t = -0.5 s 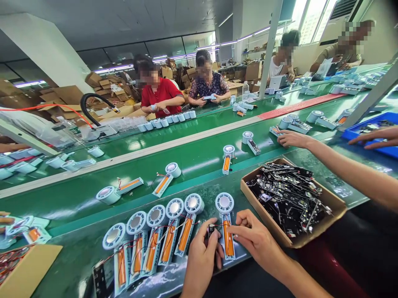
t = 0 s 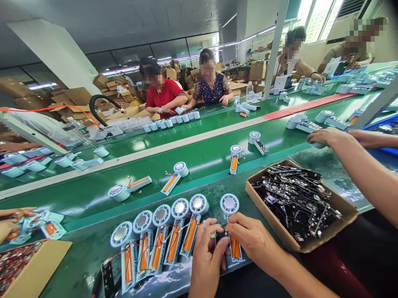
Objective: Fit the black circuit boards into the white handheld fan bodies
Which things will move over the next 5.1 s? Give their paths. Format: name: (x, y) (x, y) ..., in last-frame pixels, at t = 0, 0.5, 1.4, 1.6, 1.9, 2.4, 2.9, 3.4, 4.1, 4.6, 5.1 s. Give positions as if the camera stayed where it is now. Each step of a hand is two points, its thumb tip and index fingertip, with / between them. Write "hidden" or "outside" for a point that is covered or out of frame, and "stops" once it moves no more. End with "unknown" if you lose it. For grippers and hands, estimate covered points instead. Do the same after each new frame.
black circuit board: (220, 238) (217, 233) (219, 236) (218, 233) (219, 231) (220, 233) (219, 232) (218, 230) (221, 229) stops
left hand: (226, 236)/(224, 233) (223, 230)/(219, 224) (223, 236)/(223, 220) (224, 231)/(223, 219) (225, 231)/(221, 219) (225, 231)/(223, 225) (225, 228)/(225, 228) (223, 226)/(224, 232) unknown
right hand: (231, 231)/(227, 237) (228, 227)/(224, 235) (227, 224)/(226, 235) (232, 230)/(224, 226) (240, 231)/(234, 230) (232, 222)/(225, 207) (229, 226)/(223, 228) (228, 227)/(224, 232) (229, 222)/(225, 229) (230, 222)/(229, 230) (229, 221)/(228, 231)

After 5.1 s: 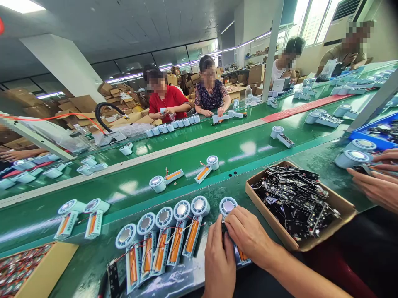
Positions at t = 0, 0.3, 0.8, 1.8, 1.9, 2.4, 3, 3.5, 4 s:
white handheld fan body: (233, 223) (233, 223) (233, 223) (236, 227) (235, 227) (237, 227) (234, 224) (238, 226) (240, 232)
black circuit board: (223, 229) (225, 230) (222, 233) (244, 225) (244, 224) (240, 229) (240, 226) (246, 235) (248, 246)
left hand: (224, 234)/(223, 216) (224, 238)/(223, 218) (226, 234)/(213, 209) (233, 222)/(224, 198) (233, 222)/(224, 199) (233, 223)/(221, 201) (235, 224)/(222, 202) (237, 223)/(222, 199) (238, 231)/(225, 201)
right hand: (229, 222)/(228, 232) (226, 224)/(229, 234) (231, 232)/(216, 223) (249, 228)/(237, 219) (247, 228)/(240, 220) (242, 237)/(239, 225) (241, 233)/(238, 222) (256, 248)/(248, 240) (247, 242)/(236, 236)

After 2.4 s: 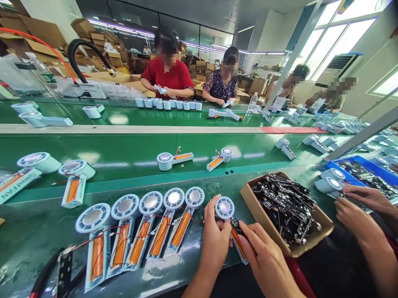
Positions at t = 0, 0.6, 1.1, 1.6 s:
white handheld fan body: (231, 226) (230, 222) (233, 225) (238, 232)
black circuit board: (239, 228) (236, 225) (241, 235) (247, 246)
left hand: (229, 221)/(218, 197) (232, 222)/(220, 198) (234, 222)/(220, 195) (238, 231)/(226, 198)
right hand: (242, 237)/(236, 224) (238, 232)/(234, 221) (250, 249)/(240, 240) (249, 243)/(232, 234)

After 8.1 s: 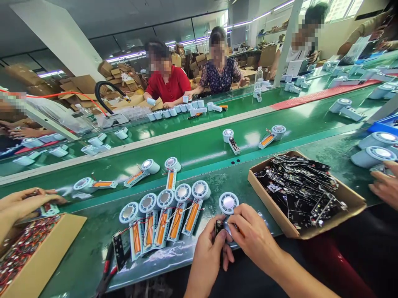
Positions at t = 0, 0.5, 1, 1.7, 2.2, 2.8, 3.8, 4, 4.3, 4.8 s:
left hand: (227, 227)/(226, 217) (228, 230)/(231, 222) (229, 230)/(234, 227) (226, 227)/(224, 216) (224, 228)/(221, 217) (222, 227)/(221, 219) (223, 230)/(221, 218) (222, 233)/(223, 217) (222, 235)/(224, 216) (223, 230)/(223, 213)
right hand: (232, 222)/(230, 228) (230, 225)/(229, 232) (232, 226)/(229, 233) (243, 227)/(233, 230) (231, 222)/(224, 226) (227, 222)/(225, 231) (228, 221)/(228, 230) (229, 221)/(230, 232) (229, 219)/(228, 231) (236, 219)/(232, 217)

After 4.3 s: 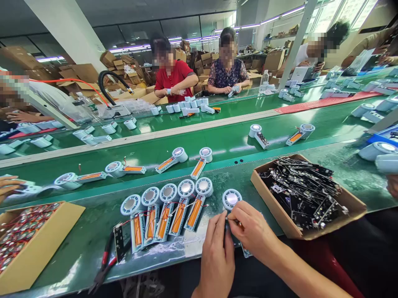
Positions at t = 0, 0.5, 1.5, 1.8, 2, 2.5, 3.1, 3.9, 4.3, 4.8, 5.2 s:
white handheld fan body: (259, 136) (259, 136) (259, 136) (259, 136) (259, 136) (259, 136) (259, 136) (240, 219) stops
black circuit board: (226, 225) (222, 227) (224, 221) (223, 223) (222, 226) (225, 225) (219, 225) (255, 216) (250, 215) (249, 213) (251, 220)
left hand: (226, 232)/(228, 213) (228, 226)/(227, 211) (227, 221)/(225, 214) (228, 223)/(225, 210) (227, 225)/(229, 211) (225, 227)/(231, 211) (217, 232)/(220, 202) (236, 213)/(236, 195) (237, 213)/(235, 192) (238, 212)/(231, 187) (242, 216)/(234, 187)
right hand: (233, 216)/(233, 228) (240, 217)/(237, 215) (233, 218)/(231, 226) (235, 216)/(231, 224) (235, 217)/(231, 225) (234, 217)/(232, 225) (237, 217)/(224, 211) (255, 215)/(256, 215) (264, 226)/(246, 212) (263, 225)/(257, 222) (268, 224)/(248, 220)

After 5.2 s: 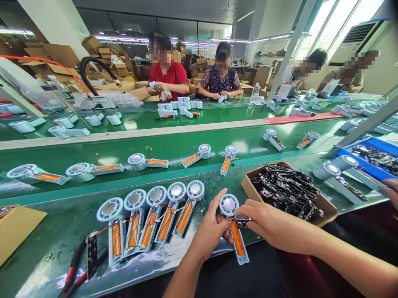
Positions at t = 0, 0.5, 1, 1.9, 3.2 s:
white handheld fan body: (233, 225) (233, 221) (230, 216) (240, 214) (244, 215)
black circuit board: (243, 223) (246, 228) (239, 227) (244, 234) (242, 233)
right hand: (259, 227)/(240, 224) (246, 230)/(238, 215) (244, 234)/(235, 217) (254, 249)/(246, 229) (251, 245)/(240, 232)

